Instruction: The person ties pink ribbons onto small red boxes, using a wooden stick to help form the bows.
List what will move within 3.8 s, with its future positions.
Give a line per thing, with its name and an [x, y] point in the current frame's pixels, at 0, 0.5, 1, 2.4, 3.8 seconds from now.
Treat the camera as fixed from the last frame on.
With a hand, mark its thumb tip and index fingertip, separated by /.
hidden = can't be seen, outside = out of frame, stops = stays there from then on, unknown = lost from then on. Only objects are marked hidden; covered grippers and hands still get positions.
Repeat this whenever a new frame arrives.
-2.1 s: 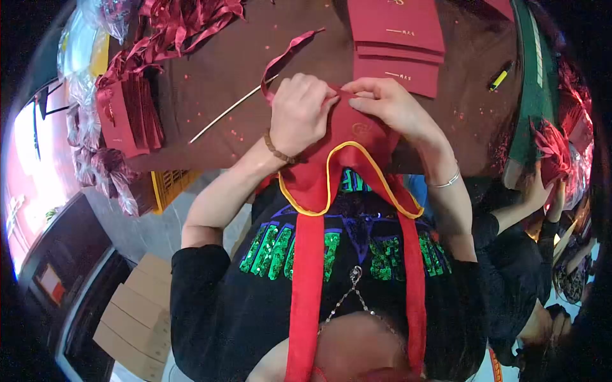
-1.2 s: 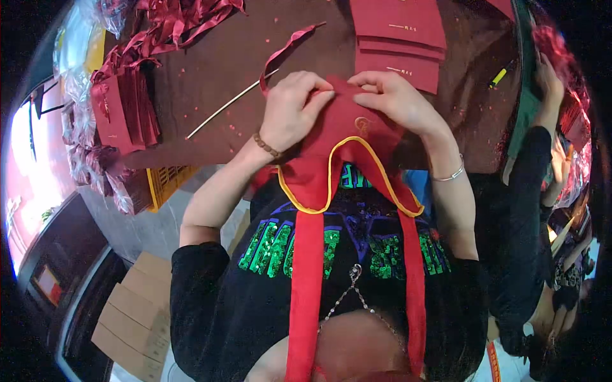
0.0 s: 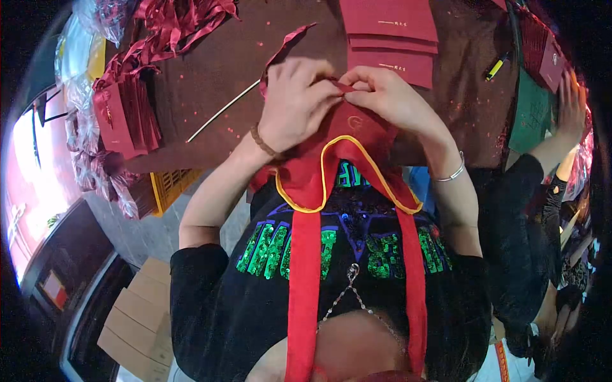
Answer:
red paper gift bag with gold logo: [348, 122] [341, 123] [334, 127] [345, 117] [357, 118]
pink satin ribbon: [274, 59] [320, 114] [290, 126] [311, 90] [335, 63]
left hand: [335, 100]/[336, 88] [336, 79]/[333, 79] [334, 96]/[328, 96] [295, 42]/[293, 33] [355, 99]/[355, 95]
right hand: [349, 97]/[342, 89] [348, 103]/[355, 90] [341, 111]/[345, 98] [378, 95]/[376, 90] [372, 102]/[368, 89]

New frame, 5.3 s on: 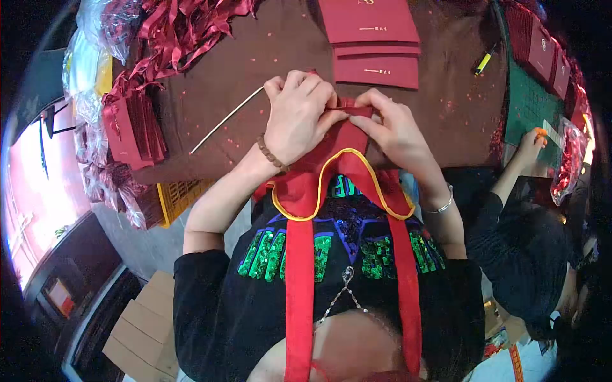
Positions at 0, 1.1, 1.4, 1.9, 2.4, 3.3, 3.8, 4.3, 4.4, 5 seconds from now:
red paper gift bag with gold logo: [337, 138] [313, 134] [312, 139] [305, 140] [308, 139] [319, 87] [322, 120] stops
pink satin ribbon: [314, 74] [311, 120] [312, 124] [319, 131] [308, 117] [315, 52] [289, 74] [289, 74] [290, 74] [302, 65]
pink satin ribbon: hidden hidden hidden hidden hidden hidden hidden [234, 17] [236, 19] [152, 54]
left hand: [340, 112]/[332, 104] [288, 37]/[287, 48] [302, 69]/[314, 63] [319, 30]/[313, 44] [327, 69]/[343, 55] [287, 95]/[271, 69] [281, 118]/[275, 93] [221, 25]/[224, 8] [219, 38]/[228, 23] [136, 59]/[140, 46]
right hand: [357, 122]/[358, 114] [349, 120]/[348, 105] [347, 127]/[345, 112] [337, 143]/[334, 126] [347, 124]/[344, 104] [414, 56]/[406, 44] [336, 63]/[327, 42] [333, 97]/[330, 88] [333, 97]/[331, 88] [331, 76]/[319, 67]

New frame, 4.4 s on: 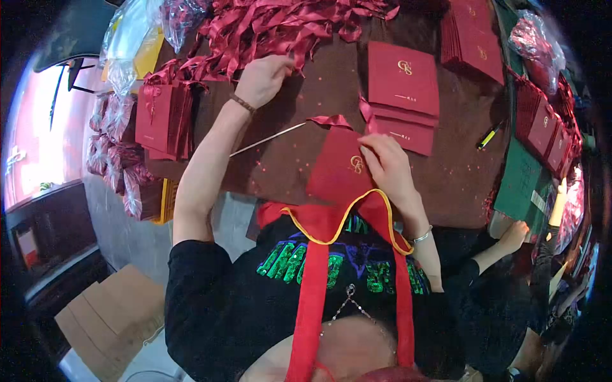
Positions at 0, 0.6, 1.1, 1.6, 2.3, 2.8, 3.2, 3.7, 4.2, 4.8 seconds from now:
red paper gift bag with gold logo: [348, 167] [348, 164] [349, 172] [350, 174] [352, 175] [352, 176] [351, 176] [353, 178] [356, 177] [358, 179]
pink satin ribbon: [335, 121] [344, 116] [342, 124] [339, 126] [342, 127] [345, 127] [345, 128] [347, 130] [350, 129] [353, 130]
pink satin ribbon: [299, 55] [247, 63] [287, 107] [285, 109] [286, 110] [285, 110] [285, 111] [286, 112] stops
left hand: [280, 67]/[291, 56] [231, 59]/[237, 49] [334, 149]/[336, 142] [337, 150]/[335, 144] [342, 150]/[337, 148] [344, 148]/[337, 145] [342, 147]/[338, 145] [346, 151]/[344, 148] [351, 151]/[348, 146] [355, 153]/[352, 148]
right hand: [365, 150]/[365, 142] [365, 131]/[356, 121] [357, 149]/[355, 130] [356, 154]/[355, 140] [356, 155]/[353, 141] [357, 155]/[356, 142] [360, 156]/[357, 143] [360, 158]/[357, 145] stops

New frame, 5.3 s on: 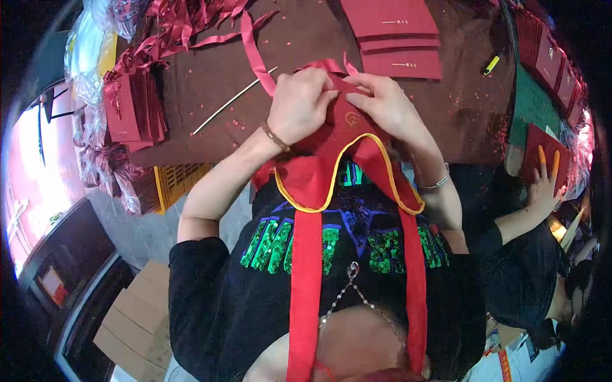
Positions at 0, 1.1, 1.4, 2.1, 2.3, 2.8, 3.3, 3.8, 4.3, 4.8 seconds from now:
red paper gift bag with gold logo: [346, 118] [333, 132] [328, 136] [327, 131] [329, 131] [340, 126] [342, 125] [340, 126] [361, 129] [363, 130]
pink satin ribbon: [327, 65] [349, 71] [363, 79] [358, 69] [355, 71] [362, 84] [361, 78] [353, 72] [359, 70] [359, 73]
pink satin ribbon: [254, 57] [253, 51] [298, 97] [298, 107] [322, 101] [318, 102] [273, 90] [339, 68] [335, 70] [296, 112]
left hand: [331, 93]/[326, 87] [333, 92]/[327, 83] [331, 83]/[324, 81] [318, 40]/[318, 24] [321, 90]/[330, 50] [307, 112]/[318, 60] [192, 105]/[200, 84] [341, 98]/[338, 90] [360, 112]/[354, 108] [363, 111]/[355, 115]
right hand: [350, 96]/[345, 81] [344, 107]/[346, 92] [337, 118]/[346, 103] [338, 113]/[344, 97] [348, 112]/[354, 94] [388, 123]/[393, 112] [380, 108]/[382, 103] [378, 106]/[377, 101] [380, 108]/[378, 102] [375, 110]/[372, 104]

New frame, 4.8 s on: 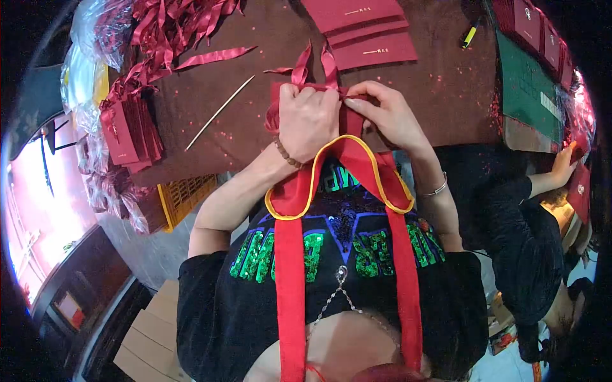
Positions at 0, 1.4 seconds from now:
red paper gift bag with gold logo: [342, 122] [313, 130]
pink satin ribbon: [274, 115] [287, 145]

